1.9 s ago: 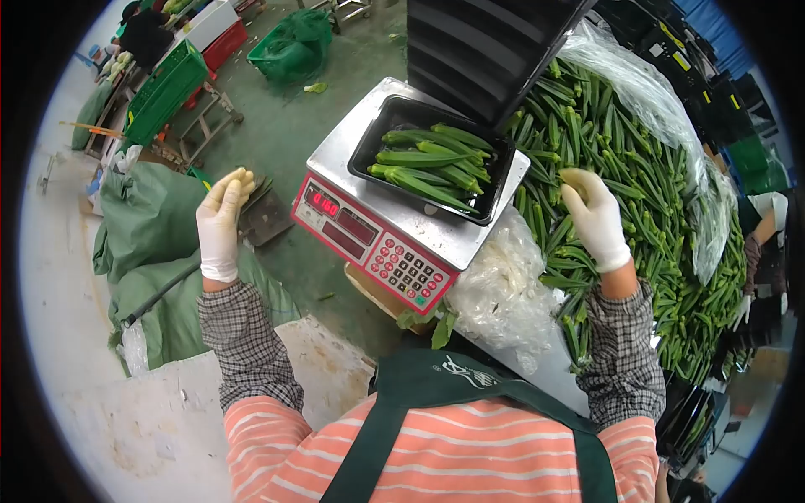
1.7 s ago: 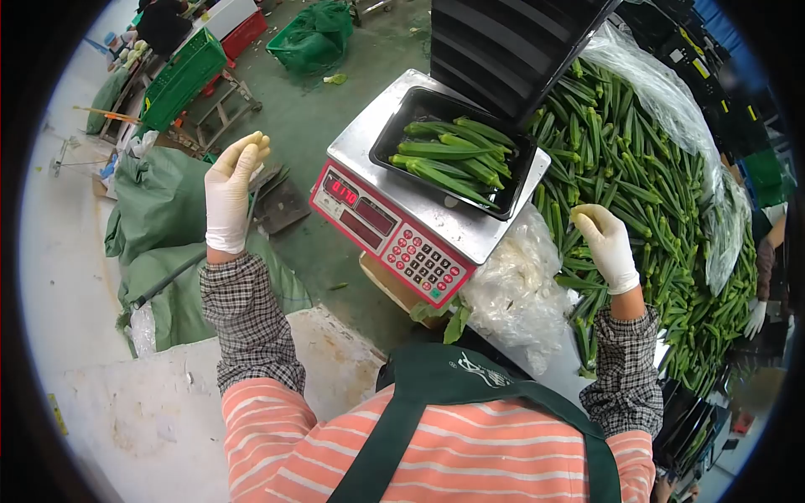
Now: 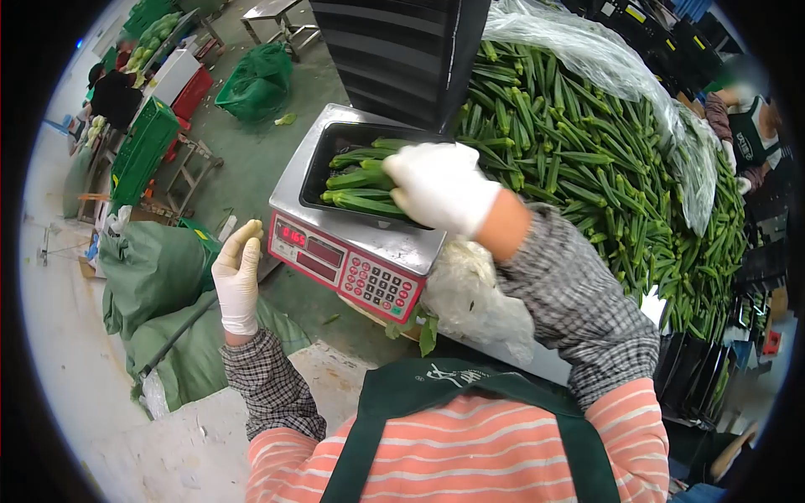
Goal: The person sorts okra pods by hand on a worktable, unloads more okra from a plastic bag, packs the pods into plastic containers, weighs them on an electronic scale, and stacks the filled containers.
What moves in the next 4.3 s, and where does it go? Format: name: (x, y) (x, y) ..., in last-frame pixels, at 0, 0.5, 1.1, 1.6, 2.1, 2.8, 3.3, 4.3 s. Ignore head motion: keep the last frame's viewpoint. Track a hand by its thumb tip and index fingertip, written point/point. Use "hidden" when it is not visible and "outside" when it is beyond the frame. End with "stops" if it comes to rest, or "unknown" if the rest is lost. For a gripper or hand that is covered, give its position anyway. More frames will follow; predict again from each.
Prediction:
black plastic tray: (371, 174) (371, 174) (394, 175) (671, 305) (646, 364) (658, 344) stops
black plastic tray: hidden hidden hidden hidden (335, 165) (371, 177) (363, 179) (363, 179)
okra pod: (387, 145) (345, 185) hidden hidden hidden hidden hidden hidden
left hand: (253, 239)/(253, 222) (193, 120)/(198, 96) outside outside (344, 221)/(343, 209) (427, 238)/(445, 206) (548, 272)/(569, 227) (596, 206)/(591, 195)
right hand: (408, 191)/(411, 179) (492, 180)/(494, 179) (443, 204)/(444, 211) (662, 358)/(655, 345) (625, 395)/(625, 390) (618, 382)/(617, 379) (616, 333)/(638, 325) (622, 268)/(650, 246)

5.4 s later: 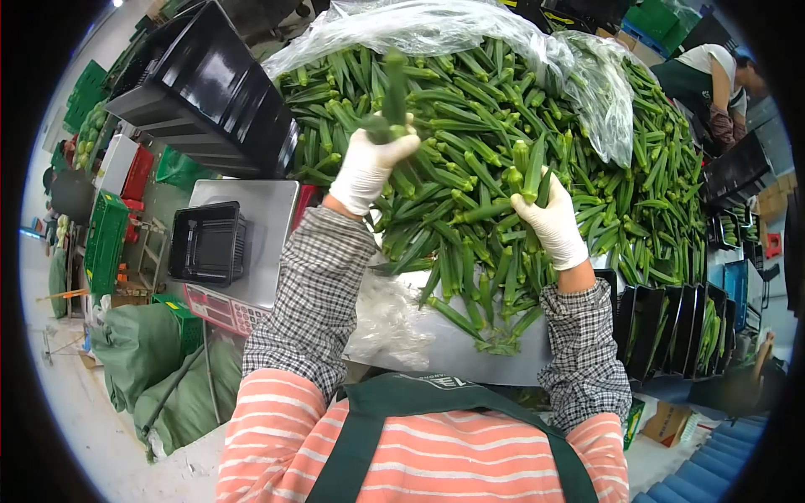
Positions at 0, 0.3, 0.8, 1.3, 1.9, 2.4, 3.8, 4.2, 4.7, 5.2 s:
black plastic tray: (208, 243) (208, 243) (208, 243) (207, 238) (216, 238) (223, 236) stops
handful of okra pods: (391, 119) (324, 167) (214, 217) (251, 226) (251, 226) hidden hidden hidden hidden hidden
handful of okra pods: (530, 174) (485, 170) (358, 191) (273, 194) (176, 239) (179, 243) hidden hidden hidden hidden
okra pod: hidden hidden hidden hidden hidden hidden hidden hidden (342, 217) (308, 208)
left hand: (416, 141)/(411, 121) (289, 171)/(302, 136) (182, 239)/(179, 221) (176, 248)/(164, 209) (142, 226)/(171, 210) (172, 256)/(165, 231) (192, 216)/(189, 210) (179, 234)/(177, 214) (129, 316)/(127, 309) (149, 323)/(148, 317)
right hand: (513, 197)/(519, 168) (474, 194)/(476, 163) (364, 217)/(368, 181) (291, 221)/(293, 177) (182, 231)/(189, 208) (233, 216)/(235, 201) (345, 206)/(353, 200) (353, 211)/(359, 206) (343, 228)/(358, 211) (325, 224)/(328, 205)

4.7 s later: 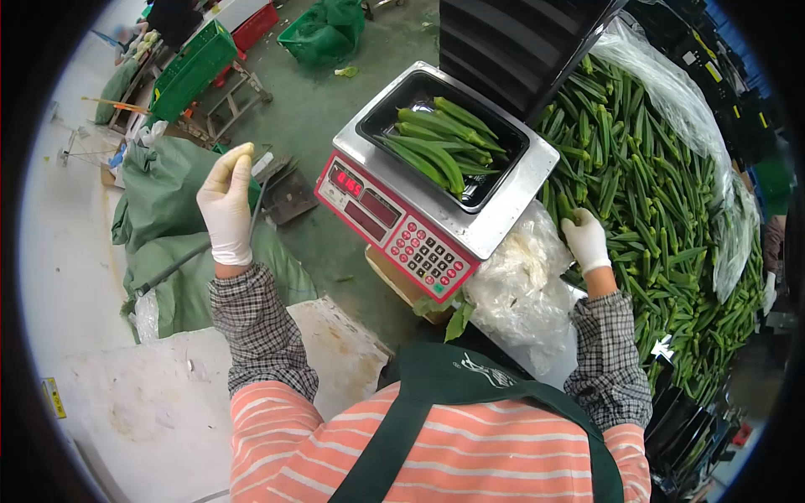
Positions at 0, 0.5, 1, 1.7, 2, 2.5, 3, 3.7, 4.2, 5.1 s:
black plastic tray: (441, 140) (441, 140) (441, 140) (442, 141) (494, 169) (651, 378) (655, 395) stops
okra pod: (570, 211) (603, 204) (520, 103) (454, 147) hidden hidden hidden hidden hidden hidden
left hand: (247, 157)/(249, 145) (269, 182)/(271, 172) (268, 196)/(269, 186) (359, 31)/(363, 13) outside outside unknown
right hand: (562, 220)/(572, 212) (599, 225)/(598, 206) (534, 122)/(537, 115) (490, 180)/(495, 198) (557, 215)/(549, 222) (639, 422)/(630, 426) (638, 431)/(637, 434) (635, 344)/(643, 340) (639, 353)/(646, 345) (650, 320)/(657, 314)

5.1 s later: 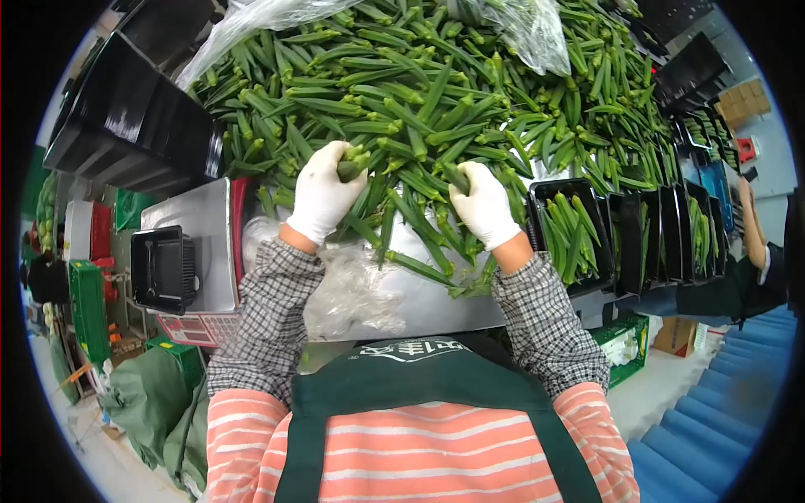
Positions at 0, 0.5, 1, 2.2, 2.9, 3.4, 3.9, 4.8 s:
handful of okra pods: (351, 166) (337, 186) (331, 187) (346, 192) (334, 191) (309, 203) (123, 248) (143, 269)
handful of okra pods: (457, 177) (422, 182) (419, 188) (388, 216) (427, 214) (426, 207) (353, 187) (306, 185)
left hand: (360, 167)/(348, 150) (352, 202)/(332, 188) (329, 193)/(321, 176) (356, 214)/(337, 191) (351, 221)/(338, 197) (308, 204)/(328, 182) (129, 271)/(155, 209) (144, 273)/(151, 236)
right hand: (454, 188)/(459, 174) (425, 195)/(428, 179) (428, 203)/(430, 186) (385, 240)/(405, 197) (415, 227)/(416, 209) (425, 207)/(411, 192) (347, 185)/(335, 168) (299, 186)/(300, 175)

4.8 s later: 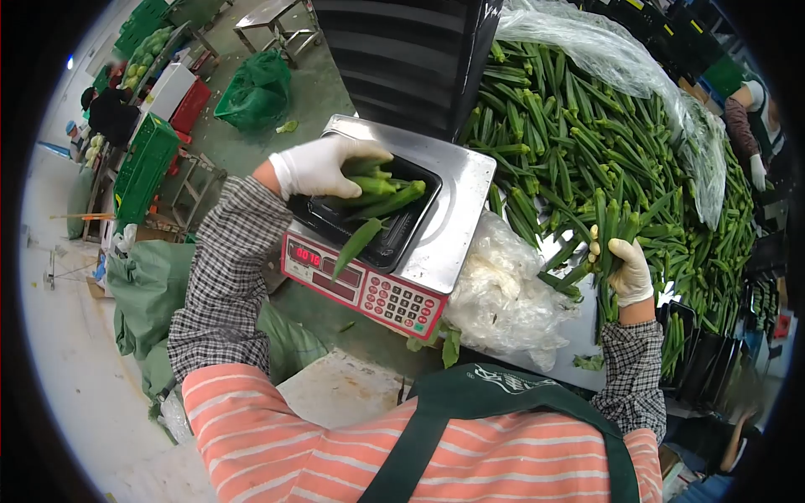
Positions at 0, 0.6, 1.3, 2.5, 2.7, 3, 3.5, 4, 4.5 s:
black plastic tray: (367, 207) (367, 207) (383, 204) (403, 206) (409, 206) stops
handful of okra pods: (375, 189) (363, 211) (363, 211) hidden hidden hidden hidden hidden hidden
handful of okra pods: (613, 239) (605, 201) (403, 170) (397, 203) hidden hidden hidden hidden hidden
okra pod: hidden hidden hidden (395, 209) (401, 207) (414, 200) (610, 379) (602, 408) hidden
left hand: (353, 190)/(388, 156) (359, 255)/(343, 238) (313, 202)/(308, 182) (323, 196)/(319, 179) (336, 211)/(332, 191) (340, 208)/(340, 189) (318, 164)/(316, 149) (364, 188)/(368, 167) (338, 170)/(332, 156)
right hand: (615, 239)/(601, 224) (604, 211)/(592, 189) (419, 211)/(399, 166) (428, 219)/(425, 203) (437, 213)/(427, 195) (451, 219)/(447, 201) (628, 383)/(628, 379) (606, 415)/(611, 413) (530, 280)/(531, 268)

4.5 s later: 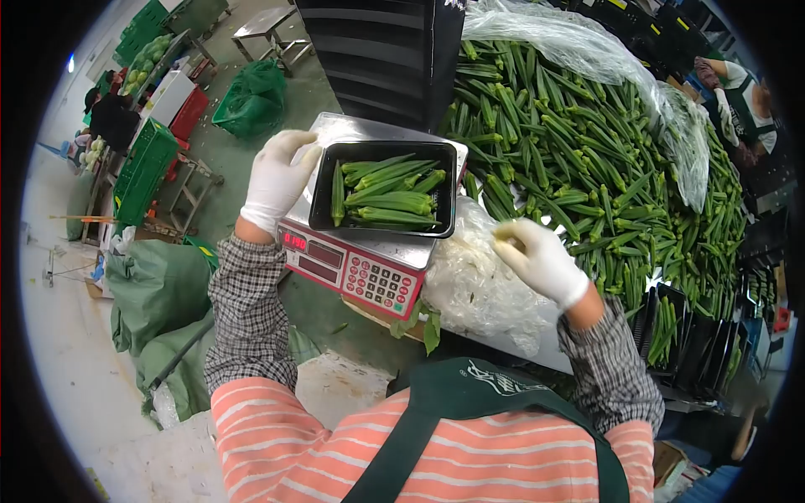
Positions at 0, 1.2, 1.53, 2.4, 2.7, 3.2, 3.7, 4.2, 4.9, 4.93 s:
black plastic tray: (384, 189) (685, 331) (681, 331) stops
handful of okra pods: hidden hidden hidden hidden hidden (538, 223) (575, 218) (609, 210) (606, 214) (610, 218)
handful of okra pods: hidden hidden hidden hidden hidden (646, 284) (616, 251) (636, 232) (654, 269) (654, 259)
left hand: (319, 152)/(314, 140) outside outside (531, 271)/(544, 247) (555, 272)/(557, 263) (539, 243)/(529, 227) (569, 221)/(578, 213) (617, 225)/(612, 214) (600, 216)/(611, 207) (603, 218)/(615, 209)
right hand: (497, 247)/(500, 239) (679, 365)/(668, 372) (680, 365)/(666, 371) (630, 285)/(639, 279) (632, 282)/(641, 272) (656, 280)/(656, 270) (615, 256)/(617, 246) (627, 232)/(626, 222) (648, 266)/(649, 261) (647, 255)/(648, 250)

